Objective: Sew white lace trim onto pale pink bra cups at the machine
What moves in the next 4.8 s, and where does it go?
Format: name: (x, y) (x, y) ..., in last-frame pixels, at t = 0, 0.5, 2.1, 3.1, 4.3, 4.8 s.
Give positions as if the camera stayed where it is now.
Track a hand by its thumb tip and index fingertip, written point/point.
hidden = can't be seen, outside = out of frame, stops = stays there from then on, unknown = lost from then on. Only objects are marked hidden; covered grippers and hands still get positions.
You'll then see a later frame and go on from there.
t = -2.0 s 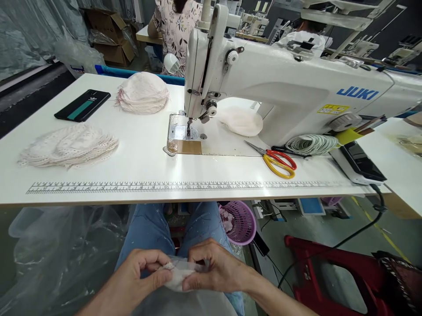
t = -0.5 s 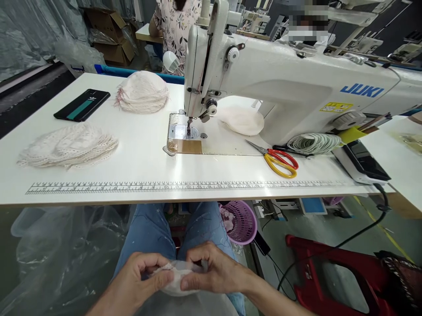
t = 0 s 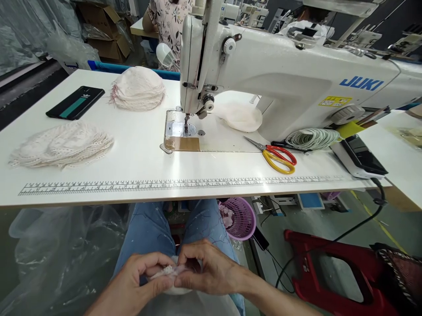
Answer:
scissors with red and yellow handles: (273, 154) (273, 154) (275, 153) (224, 283) (223, 287) (220, 282)
pale pink bra cup with lace trim: (171, 278) (171, 283) hidden (170, 296) stops
left hand: (176, 274)/(175, 276) (176, 274)/(174, 291) unknown
right hand: (172, 288)/(181, 279) (172, 293)/(183, 277) (282, 157)/(278, 157) (223, 305)/(216, 268) (219, 313)/(217, 280) (220, 312)/(212, 272)

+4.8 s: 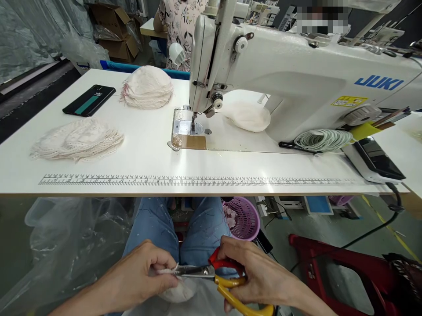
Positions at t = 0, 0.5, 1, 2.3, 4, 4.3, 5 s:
scissors with red and yellow handles: (224, 277) (224, 279) (222, 276) (213, 276) (218, 273) (218, 272) (259, 174)
pale pink bra cup with lace trim: (177, 288) (178, 287) (179, 289) (178, 290) (180, 285) (180, 284) (181, 280)
left hand: (178, 277)/(175, 283) (176, 279)/(173, 280) (177, 279)/(178, 279) (178, 283)/(182, 262) (177, 280)/(180, 238) unknown
right hand: (223, 306)/(216, 267) (220, 303)/(220, 273) (221, 303)/(213, 266) (213, 300)/(210, 272) (224, 299)/(212, 261) (221, 295)/(212, 266) (262, 177)/(259, 172)

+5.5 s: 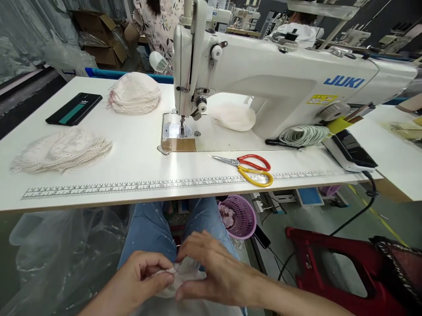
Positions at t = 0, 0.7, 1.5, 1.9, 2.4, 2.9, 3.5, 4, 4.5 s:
pale pink bra cup with lace trim: (178, 281) (169, 280) (167, 274) (162, 275) (137, 261) (164, 240) (169, 270) (162, 279) (164, 277)
left hand: (179, 272)/(176, 282) (175, 265)/(170, 282) (164, 267)/(161, 279) (159, 269)/(157, 281) (140, 255)/(134, 271) unknown
right hand: (178, 298)/(179, 265) (174, 283)/(180, 273) (177, 263)/(175, 267) (173, 283)/(171, 271) (159, 244)/(158, 241) (165, 244)/(168, 247) (175, 262)/(177, 264) (167, 278)/(171, 272) (165, 277)/(171, 271)

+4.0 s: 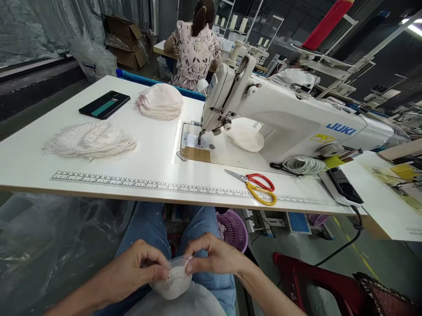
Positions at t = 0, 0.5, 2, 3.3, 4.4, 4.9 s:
pale pink bra cup with lace trim: (173, 278) (174, 277) (171, 274) (172, 279) (165, 284) (164, 280)
left hand: (173, 270)/(170, 285) (169, 283)/(167, 290) (159, 284)/(163, 293) (166, 285)/(160, 295) (162, 292)/(158, 298) (162, 274)/(158, 297)
right hand: (184, 276)/(181, 273) (179, 276)/(181, 273) (186, 261)/(186, 260) (177, 300)/(177, 278) (174, 283)/(175, 276) (174, 277)/(176, 272)

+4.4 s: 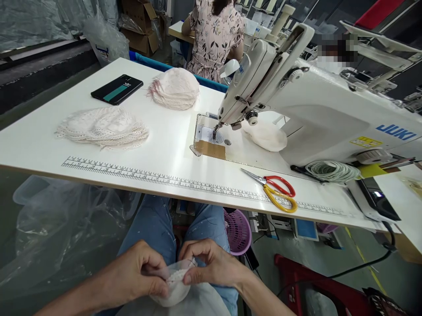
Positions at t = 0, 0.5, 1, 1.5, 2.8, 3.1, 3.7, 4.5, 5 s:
left hand: (170, 292)/(165, 297) (171, 276)/(165, 296) (161, 291)/(164, 292) (168, 292)/(168, 294) (181, 289)/(173, 290) (176, 292)/(169, 294) (175, 285)/(170, 294) (174, 284)/(164, 291) (176, 280)/(161, 288)
right hand: (184, 287)/(183, 278) (183, 281)/(184, 272) (184, 280)/(184, 272) (178, 289)/(179, 278) (187, 286)/(185, 279) (190, 287)/(187, 279) (178, 304)/(183, 287) (182, 277)/(179, 282) (178, 278)/(180, 279)

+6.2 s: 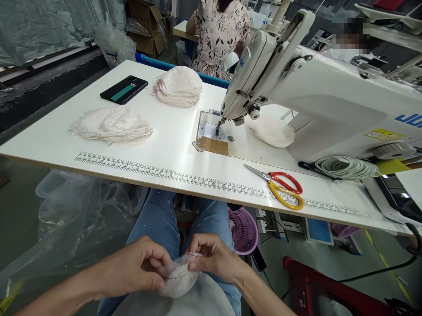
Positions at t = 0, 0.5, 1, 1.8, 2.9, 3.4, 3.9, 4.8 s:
pale pink bra cup with lace trim: (179, 276) (178, 274) (175, 272) (173, 267) (188, 233) (249, 186) (240, 207) (219, 251)
sheer floral lace piece: hidden hidden hidden hidden hidden (140, 135) (147, 141) (147, 141)
left hand: (166, 289)/(171, 286) (163, 280)/(164, 286) (163, 281)/(169, 280) (162, 280)/(167, 275) (188, 222)/(169, 228) (150, 104)/(145, 109) (264, 201)/(233, 197) (239, 238)/(213, 241)
right hand: (189, 272)/(192, 260) (188, 267)/(192, 257) (186, 265)/(192, 256) (181, 259)/(187, 252) (201, 210)/(196, 217) (250, 142)/(242, 156) (264, 179)/(263, 172) (232, 245)/(227, 241)

